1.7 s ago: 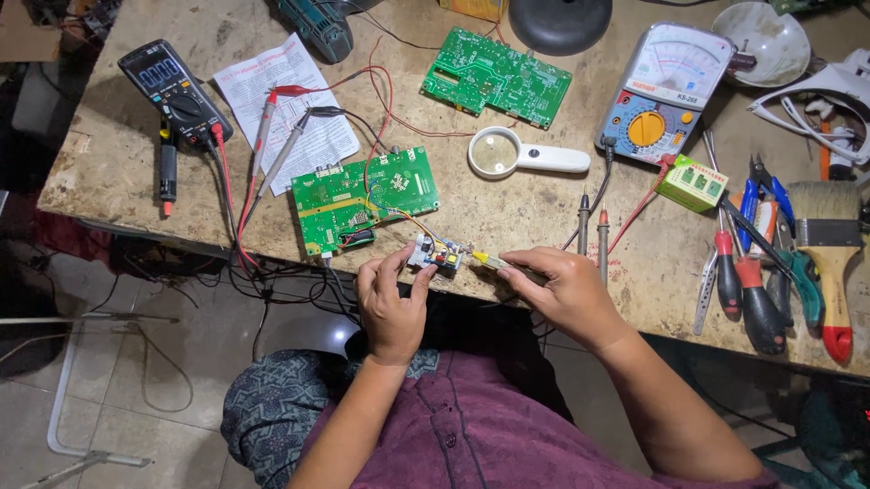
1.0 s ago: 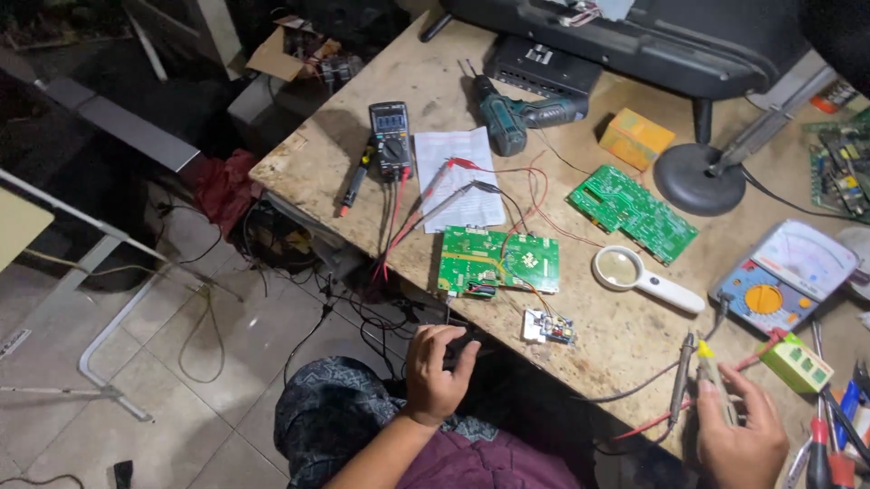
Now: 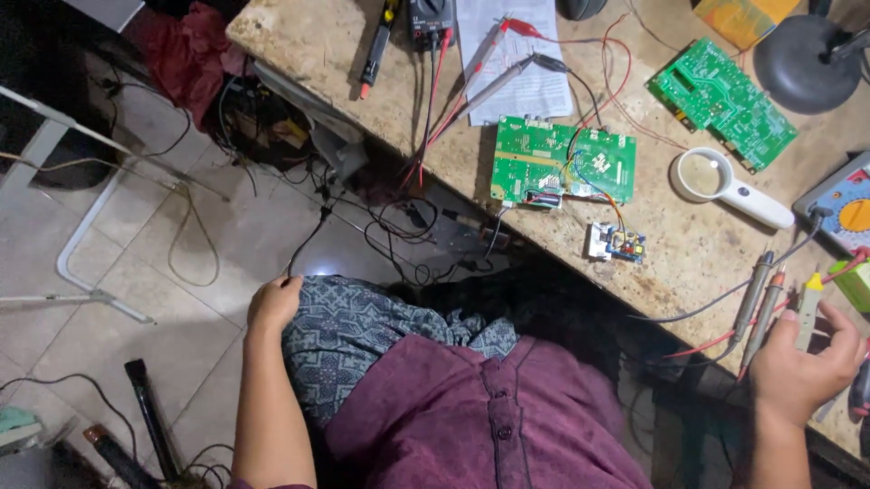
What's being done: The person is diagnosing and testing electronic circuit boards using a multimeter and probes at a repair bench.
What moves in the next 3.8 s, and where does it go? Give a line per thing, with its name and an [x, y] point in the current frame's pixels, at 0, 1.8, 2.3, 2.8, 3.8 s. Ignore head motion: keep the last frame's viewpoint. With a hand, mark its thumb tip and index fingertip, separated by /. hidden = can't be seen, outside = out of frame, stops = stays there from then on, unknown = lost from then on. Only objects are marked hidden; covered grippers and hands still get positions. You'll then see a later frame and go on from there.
utility knife with yellow tip: [807, 315] hidden hidden [781, 216] [779, 284]
black power plug with cord: [326, 211] [323, 198] [320, 223] [188, 219] [327, 256]
left hand: [298, 274]/[296, 281] [331, 226]/[320, 222] [326, 241]/[327, 245] [220, 244]/[213, 235] [313, 260]/[314, 255]

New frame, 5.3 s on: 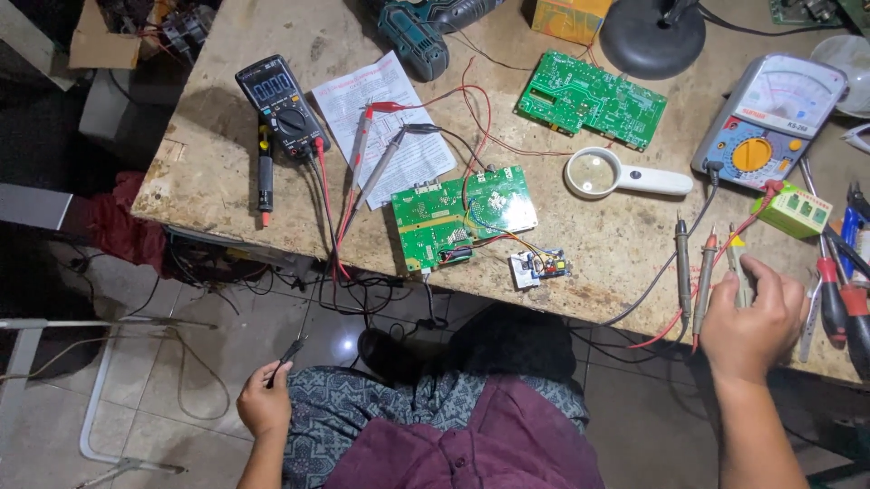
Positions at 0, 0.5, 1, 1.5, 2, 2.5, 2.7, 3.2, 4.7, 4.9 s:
black power plug with cord: [292, 350] [295, 340] [293, 338] [289, 340] [290, 341] [288, 342] [285, 331] [241, 310] [216, 283] [216, 280]
left hand: [286, 365]/[279, 366] [280, 361]/[279, 355] [282, 359]/[280, 356] [283, 352]/[276, 349] [282, 355]/[277, 349] [281, 357]/[276, 351] [280, 346]/[276, 341] [243, 305]/[243, 301] [225, 279]/[221, 272] [225, 278]/[221, 271]
right hand: [737, 280]/[746, 260] [735, 280]/[744, 260] [733, 282]/[743, 261] [732, 282]/[743, 260] [733, 281]/[742, 260] [732, 281]/[743, 260] [733, 281]/[743, 262] [656, 249]/[676, 228] [655, 269]/[659, 247] [655, 271]/[659, 247]

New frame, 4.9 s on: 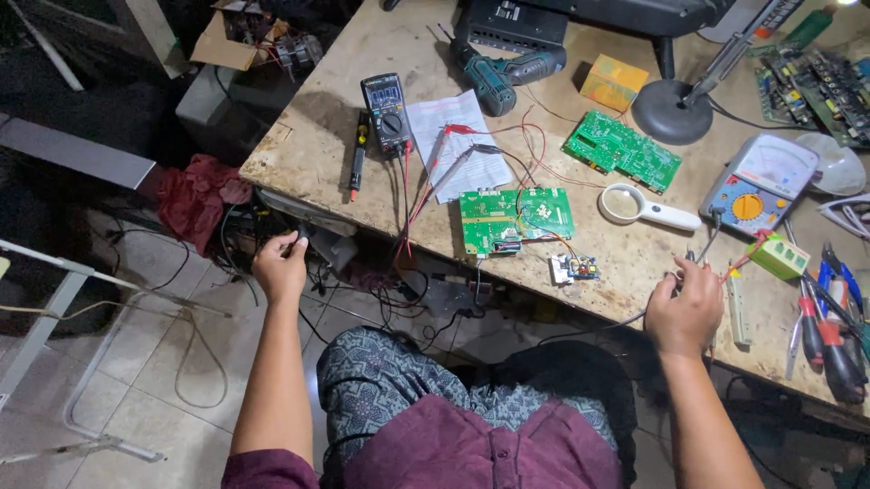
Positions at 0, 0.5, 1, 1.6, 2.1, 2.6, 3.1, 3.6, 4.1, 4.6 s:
black power plug with cord: [294, 242] [299, 240] [304, 236] [308, 226] [309, 227] [308, 227] [247, 131] [287, 148] [288, 157] [293, 147]
left hand: [302, 241]/[298, 236] [308, 234]/[303, 230] [309, 232]/[307, 229] [314, 233]/[308, 232] [311, 232]/[308, 233] [309, 232]/[304, 235] [251, 140]/[242, 141] [298, 145]/[266, 125] [298, 148]/[249, 117] [552, 285]/[547, 258]

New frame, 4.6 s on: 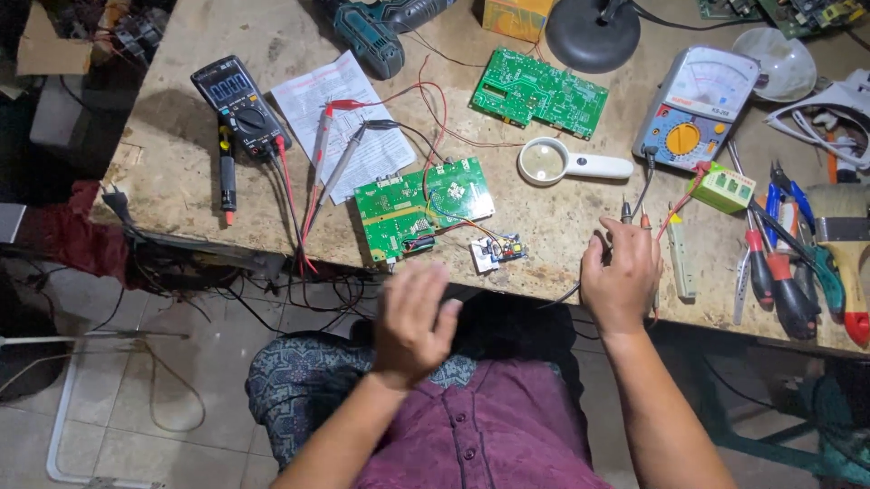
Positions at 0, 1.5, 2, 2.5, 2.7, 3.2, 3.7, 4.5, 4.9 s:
left hand: [460, 301]/[449, 272] [504, 281]/[470, 234] [499, 276]/[461, 223] [497, 273]/[451, 242] [493, 271]/[448, 244] [495, 275]/[456, 240] [467, 265]/[453, 244] [470, 266]/[452, 248] [468, 265]/[444, 265]
right hand: [596, 241]/[601, 222] [504, 267]/[508, 213] [506, 267]/[510, 228] stops

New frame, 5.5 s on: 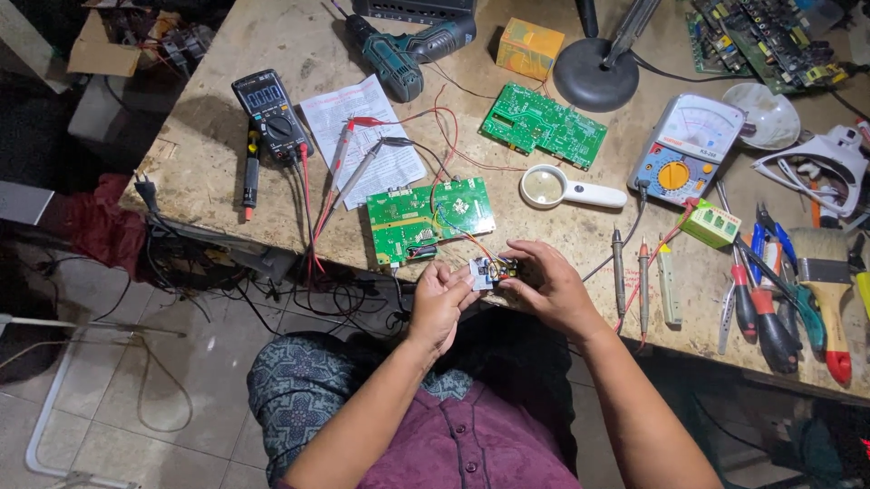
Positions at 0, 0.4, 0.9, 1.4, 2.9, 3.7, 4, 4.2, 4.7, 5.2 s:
gray multimeter probe with red tip: [343, 148] [343, 148] [343, 148] [343, 148] [343, 148] [344, 139] [353, 141] [356, 144] [345, 135] [356, 136]
gray multimeter probe with black tip: [360, 170] [360, 170] [360, 170] [360, 170] [360, 170] [370, 156] [376, 156] [378, 156] [351, 140] [341, 137]
left hand: [471, 278]/[446, 277] [470, 277]/[445, 276] [470, 277]/[446, 276] [470, 277]/[448, 279] [287, 292]/[276, 272] [369, 168]/[360, 159] [372, 170]/[366, 166] [377, 167]/[369, 164] [350, 152]/[344, 153] [343, 159]/[337, 151]
right hand: [500, 284]/[506, 244] [500, 283]/[506, 244] [500, 282]/[504, 246] [499, 284]/[504, 246] [502, 271]/[514, 240] [413, 155]/[410, 131] [398, 146]/[400, 138] [393, 140]/[392, 139] [379, 144]/[381, 141] [361, 125]/[367, 118]

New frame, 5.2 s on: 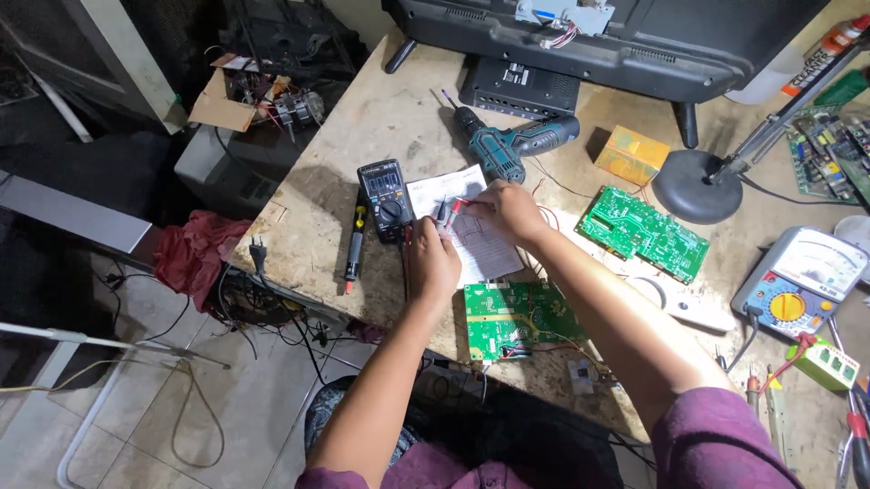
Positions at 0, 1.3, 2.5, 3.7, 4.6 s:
gray multimeter probe with red tip: [453, 215] [454, 321] [562, 399] stops
gray multimeter probe with black tip: [442, 216] [363, 346] [400, 348] [443, 343] [445, 344]
left hand: [444, 240]/[439, 232] [423, 357]/[384, 366] [428, 340]/[442, 319] [478, 347]/[476, 343] [479, 346]/[477, 344]
right hand: [466, 210]/[470, 202] [449, 355]/[443, 345] [541, 382]/[538, 374] [539, 383]/[533, 376] [535, 380]/[532, 373]

